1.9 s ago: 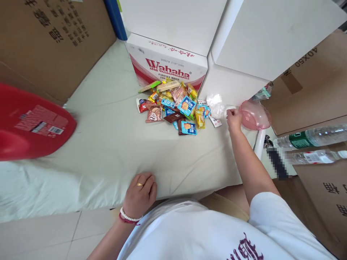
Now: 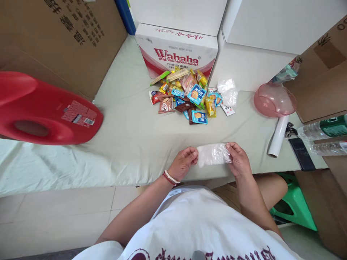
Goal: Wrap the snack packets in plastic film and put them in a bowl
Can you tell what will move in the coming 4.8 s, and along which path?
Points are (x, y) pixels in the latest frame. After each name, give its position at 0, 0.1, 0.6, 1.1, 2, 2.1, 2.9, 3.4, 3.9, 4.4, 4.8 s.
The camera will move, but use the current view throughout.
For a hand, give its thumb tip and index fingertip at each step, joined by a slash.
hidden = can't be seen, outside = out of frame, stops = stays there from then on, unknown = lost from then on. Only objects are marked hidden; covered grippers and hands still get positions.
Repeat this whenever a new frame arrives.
clear plastic film sheet: (214, 154) (218, 149) (208, 140) (222, 145) (214, 148) (212, 152) (204, 150) (193, 148) (201, 152) (196, 156) (196, 143)
left hand: (198, 153)/(196, 156) (200, 154)/(197, 157) (207, 145)/(200, 135) (208, 140)/(213, 142) (205, 145)/(200, 147) (201, 144)/(194, 146) (182, 127)/(189, 141) (186, 141)/(178, 138) (190, 143)/(191, 150) (188, 140)/(189, 146) (177, 134)/(176, 141)
right hand: (227, 145)/(228, 147) (227, 144)/(229, 146) (214, 148)/(213, 145) (240, 140)/(237, 140) (234, 144)/(234, 146) (232, 147)/(232, 149) (194, 152)/(194, 151) (197, 147)/(198, 148) (203, 145)/(205, 144) (203, 149)/(203, 152) (223, 138)/(224, 142)

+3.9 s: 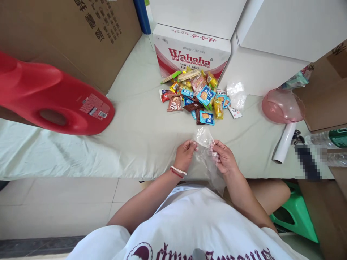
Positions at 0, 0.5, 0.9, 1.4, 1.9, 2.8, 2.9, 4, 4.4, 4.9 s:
clear plastic film sheet: (205, 152) (207, 156) (209, 142) (203, 139) (207, 138) (211, 135) (214, 134) (206, 148) stops
yellow snack packet: (219, 109) (219, 109) (219, 109) (219, 109) (219, 109) (219, 109) (219, 109) (219, 109) (232, 102) (206, 143)
left hand: (197, 142)/(197, 149) (195, 139)/(196, 145) (186, 132)/(183, 140) (183, 138)/(182, 147) (179, 134)/(178, 140) (194, 146)/(197, 135) (195, 149)/(196, 135) (191, 150)/(191, 136) (192, 150)/(190, 135) (176, 148)/(178, 136)
right hand: (210, 145)/(211, 145) (209, 149)/(209, 152) (230, 140)/(230, 144) (219, 140)/(221, 144) (232, 139)/(233, 141) (227, 131)/(229, 134) (236, 131)/(237, 133) (218, 115)/(227, 110) (230, 117)/(233, 101) (251, 117)/(259, 105)

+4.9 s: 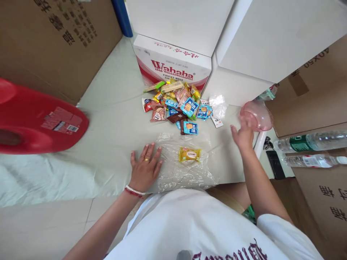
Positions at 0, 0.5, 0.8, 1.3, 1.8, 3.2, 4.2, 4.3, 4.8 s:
yellow snack packet: (189, 154) (189, 154) (189, 154) (190, 156) (183, 166) (177, 164) stops
blue cracker packet: (190, 128) (190, 128) (190, 128) (190, 128) (190, 128) (185, 163) (187, 159) stops
pink plastic bowl: (256, 116) (240, 120) stops
left hand: (160, 161)/(162, 148) (154, 184)/(164, 171) (159, 190)/(165, 188) (158, 189)/(164, 188) (157, 190)/(165, 188) (157, 191)/(164, 189) (168, 190)/(170, 177) (168, 190)/(170, 172) (158, 175)/(168, 162)
right hand: (231, 129)/(237, 118) (235, 135)/(235, 133) (215, 176)/(212, 172) (198, 163)/(197, 153) (189, 166)/(186, 159) (183, 171)/(179, 156) (201, 183)/(197, 181) (202, 181)/(197, 182) (200, 160)/(198, 161)

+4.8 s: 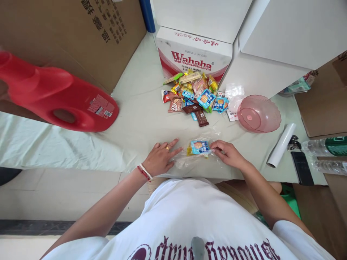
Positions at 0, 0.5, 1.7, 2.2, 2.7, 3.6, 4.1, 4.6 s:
clear plastic film sheet: (198, 154) (195, 146) (197, 147) stops
blue cracker packet: (200, 147) (200, 143) (202, 143) (199, 153) (194, 157) (196, 153) stops
left hand: (173, 160)/(183, 149) (168, 139)/(168, 134) (180, 160)/(182, 161) (178, 156)/(182, 159) (179, 147)/(181, 152) (166, 148)/(161, 143) (194, 157)/(200, 153) (193, 156)/(198, 153)
right hand: (214, 150)/(211, 151) (210, 153)/(209, 156) (201, 146)/(201, 139) (199, 147)/(202, 148) (198, 159)/(197, 150) (204, 148)/(205, 151) (208, 144)/(208, 146) (202, 134)/(202, 134)

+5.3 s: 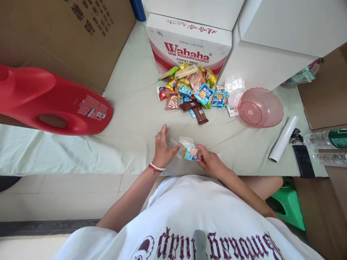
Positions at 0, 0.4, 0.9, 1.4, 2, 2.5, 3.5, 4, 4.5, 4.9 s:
clear plastic film sheet: (189, 149) (191, 151) (199, 147) (199, 150) (191, 150) (211, 150) (253, 104) (262, 100) stops
yellow snack packet: (185, 152) (187, 151) hidden hidden hidden (211, 151) (253, 104) (262, 99) stops
blue cracker packet: (191, 152) (194, 151) (194, 145) (196, 150) (192, 150) (212, 146) hidden hidden hidden hidden
clear plastic film sheet: hidden hidden hidden hidden hidden hidden (234, 99) (235, 101) (211, 144) (214, 150)
left hand: (179, 145)/(171, 128) (168, 139)/(168, 135) (196, 155)/(201, 151) (196, 159)/(200, 151) (190, 149)/(188, 147) (207, 159)/(208, 150) (162, 159)/(164, 157) (163, 161)/(165, 158) (196, 159)/(195, 149) (214, 151)/(214, 153)
right hand: (199, 160)/(193, 148) (198, 162)/(187, 158) (200, 165)/(192, 163) (207, 150)/(206, 151) (197, 148)/(194, 150) (214, 153)/(211, 153) (244, 115)/(247, 114) (234, 107)/(234, 103) (218, 142)/(219, 143) (216, 151)/(216, 149)

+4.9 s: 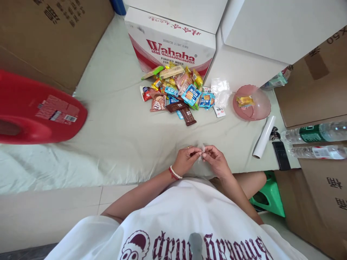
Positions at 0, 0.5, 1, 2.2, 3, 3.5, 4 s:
clear plastic film sheet: (202, 152) (195, 153) (197, 147) (198, 138) (192, 145) (188, 154) (186, 150)
left hand: (202, 152)/(202, 155) (197, 149)/(193, 155) (183, 143)/(182, 150) (169, 138)/(164, 137) (168, 142)/(167, 145) (184, 149)/(172, 138) (171, 137)/(172, 147)
right hand: (204, 153)/(204, 151) (195, 158)/(196, 157) (217, 148)/(218, 150) (230, 148)/(231, 146) (202, 157)/(198, 159) (191, 148)/(193, 142) (199, 146)/(199, 146)

